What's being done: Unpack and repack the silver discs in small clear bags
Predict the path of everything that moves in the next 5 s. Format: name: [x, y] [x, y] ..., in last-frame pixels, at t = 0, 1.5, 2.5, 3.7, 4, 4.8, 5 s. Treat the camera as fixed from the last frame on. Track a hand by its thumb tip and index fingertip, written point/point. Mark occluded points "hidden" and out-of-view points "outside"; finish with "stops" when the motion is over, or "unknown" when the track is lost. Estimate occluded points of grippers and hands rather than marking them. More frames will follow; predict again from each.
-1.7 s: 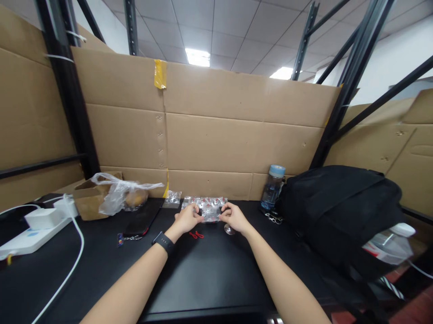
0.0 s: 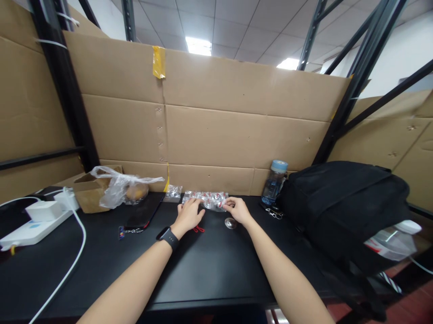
silver disc: [229, 205] [227, 206] [220, 206] stops
short red cord: [201, 229] [204, 205] [210, 206] stops
left hand: [203, 210]/[205, 204] [207, 207]/[208, 209] [210, 206]/[211, 208] stops
right hand: [224, 207]/[224, 205] [223, 217]/[220, 204] [213, 212]/[214, 204] stops

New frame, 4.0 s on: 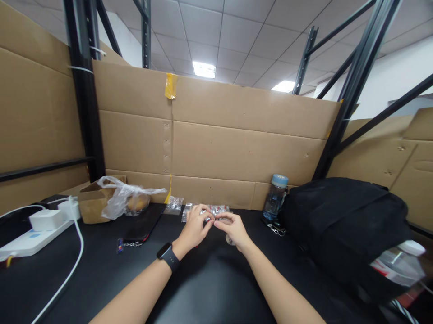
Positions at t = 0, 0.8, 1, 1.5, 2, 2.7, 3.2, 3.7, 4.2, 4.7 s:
silver disc: [221, 220] [221, 220] [220, 220] [219, 220] [216, 220] [211, 238] [212, 241] [219, 233] stops
small clear bag: [174, 206] [174, 206] [174, 206] [174, 206] [174, 206] [175, 203] [185, 209] [215, 230] [213, 228] [211, 230]
short red cord: [214, 220] [214, 220] [214, 219] [214, 219] [216, 219] [214, 236] [215, 236] [226, 223] [222, 229] [219, 234]
left hand: [212, 220]/[213, 222] [213, 219]/[214, 221] [212, 219]/[213, 221] [212, 218]/[212, 220] [216, 219]/[216, 213] [173, 215]/[181, 208] [188, 207]/[188, 208] [210, 239]/[214, 239] [209, 242]/[214, 239] [190, 251]/[194, 242]
right hand: [215, 224]/[216, 218] [215, 227]/[216, 217] [215, 226]/[216, 217] [216, 221]/[215, 218] [216, 221]/[216, 222] [216, 230]/[215, 232] [212, 240]/[212, 239] [225, 226]/[224, 226] [222, 229]/[221, 230] [233, 249]/[229, 235]

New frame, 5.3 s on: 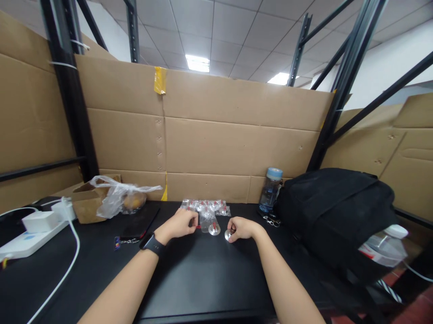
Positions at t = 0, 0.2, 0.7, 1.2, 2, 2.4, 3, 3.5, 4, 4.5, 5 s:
silver disc: [214, 229] [214, 229] [214, 229] [214, 229] [214, 229] [214, 229] [214, 229] [214, 229] [214, 229] [214, 229] [210, 216]
silver disc: [229, 235] [230, 230] [229, 220] [216, 214] [216, 214] [216, 215] [215, 213] [216, 215] [218, 215] [215, 219] [213, 214]
short red cord: [198, 228] [200, 220] [202, 218] [208, 214] [208, 213] [210, 212] [210, 211] [210, 213] [213, 211] [215, 212] [218, 214]
left hand: [194, 228]/[196, 228] [200, 222]/[203, 223] [204, 222]/[205, 222] [208, 213]/[209, 214] [207, 215]/[210, 215] [209, 213]/[210, 215] [209, 213]/[210, 213] [207, 213]/[209, 213] [212, 217]/[214, 214] [205, 221]/[206, 221] [203, 217]/[203, 218]
right hand: [231, 244]/[229, 232] [232, 239]/[227, 225] [229, 229]/[225, 219] [210, 224]/[211, 209] [210, 220]/[210, 209] [210, 222]/[211, 209] [210, 221]/[210, 209] [212, 217]/[212, 216] [212, 217]/[213, 221] [214, 226]/[213, 215] [215, 215]/[215, 216]

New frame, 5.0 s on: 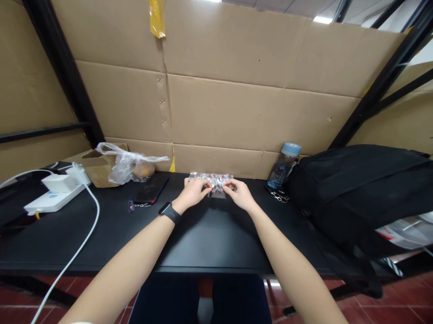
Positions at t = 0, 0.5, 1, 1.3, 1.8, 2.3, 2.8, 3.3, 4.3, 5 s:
silver disc: [219, 188] [222, 188] [226, 188] [231, 185] [235, 197] [230, 196] [226, 198] [222, 195] [217, 189] [220, 194]
silver disc: [221, 186] [223, 186] [227, 186] [231, 184] [236, 196] [231, 195] hidden hidden [217, 188] hidden
small clear bag: [216, 190] [219, 189] [219, 189] [220, 188] [226, 197] [224, 198] [221, 199] [219, 200] [217, 190] [220, 195]
short red cord: [226, 186] [226, 182] [227, 187] [231, 184] [235, 197] [231, 194] hidden hidden hidden hidden
left hand: [211, 188]/[211, 190] [218, 187]/[218, 187] [218, 186]/[218, 186] [214, 193]/[215, 192] [221, 213]/[227, 205] [219, 214]/[228, 208] [218, 212]/[227, 208] [217, 213]/[226, 208] [209, 193]/[211, 193] [213, 196]/[214, 196]
right hand: [224, 188]/[224, 189] [221, 185]/[223, 185] [218, 195]/[218, 180] [224, 193]/[224, 180] [233, 209]/[235, 203] [227, 206]/[231, 201] [227, 202]/[225, 200] [225, 197]/[223, 195] [222, 196]/[224, 197] [223, 204]/[219, 195]

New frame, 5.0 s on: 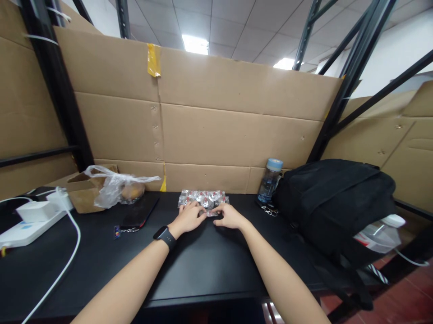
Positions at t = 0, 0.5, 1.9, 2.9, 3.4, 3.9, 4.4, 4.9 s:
silver disc: [212, 212] [209, 207] [199, 208] stops
small clear bag: [211, 212] [209, 208] [199, 209] stops
left hand: [204, 214]/[205, 214] [202, 212]/[205, 211] [207, 237]/[212, 224] [182, 238]/[189, 224] [183, 229]/[188, 220] [183, 229]/[188, 220] [190, 219]/[195, 211] [197, 210]/[199, 210]
right hand: [215, 222]/[211, 213] [216, 209]/[215, 212] [219, 233]/[221, 214] [233, 233]/[230, 219] [231, 236]/[228, 220] [234, 229]/[230, 220] [235, 224]/[232, 218] [213, 216]/[210, 211]

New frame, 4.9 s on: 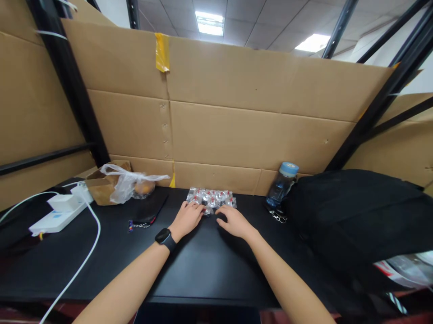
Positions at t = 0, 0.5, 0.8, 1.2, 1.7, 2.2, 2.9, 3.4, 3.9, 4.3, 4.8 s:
silver disc: [208, 210] [213, 217] [215, 219] [217, 222] [213, 219] [214, 226] stops
small clear bag: hidden hidden hidden hidden hidden hidden hidden hidden [194, 204] [214, 220] [214, 221]
small clear bag: [208, 210] [213, 218] [215, 228] [218, 221] [215, 214] [213, 215] [185, 192] [178, 188] stops
left hand: [203, 213]/[205, 212] [209, 218]/[210, 217] [210, 212]/[210, 215] [212, 214]/[213, 217] [210, 209]/[211, 209] [208, 209]/[205, 200] [189, 197]/[194, 196] [185, 205]/[192, 196] [193, 202]/[195, 203] [211, 213]/[213, 214] [208, 213]/[209, 214]
right hand: [219, 221]/[215, 216] [218, 219]/[215, 219] [221, 212]/[219, 214] [224, 209]/[222, 211] [222, 211]/[223, 204] [222, 211]/[225, 203] [224, 209]/[225, 203] [222, 211]/[222, 205] [220, 214]/[219, 211] [219, 215]/[217, 213] [222, 212]/[222, 212]

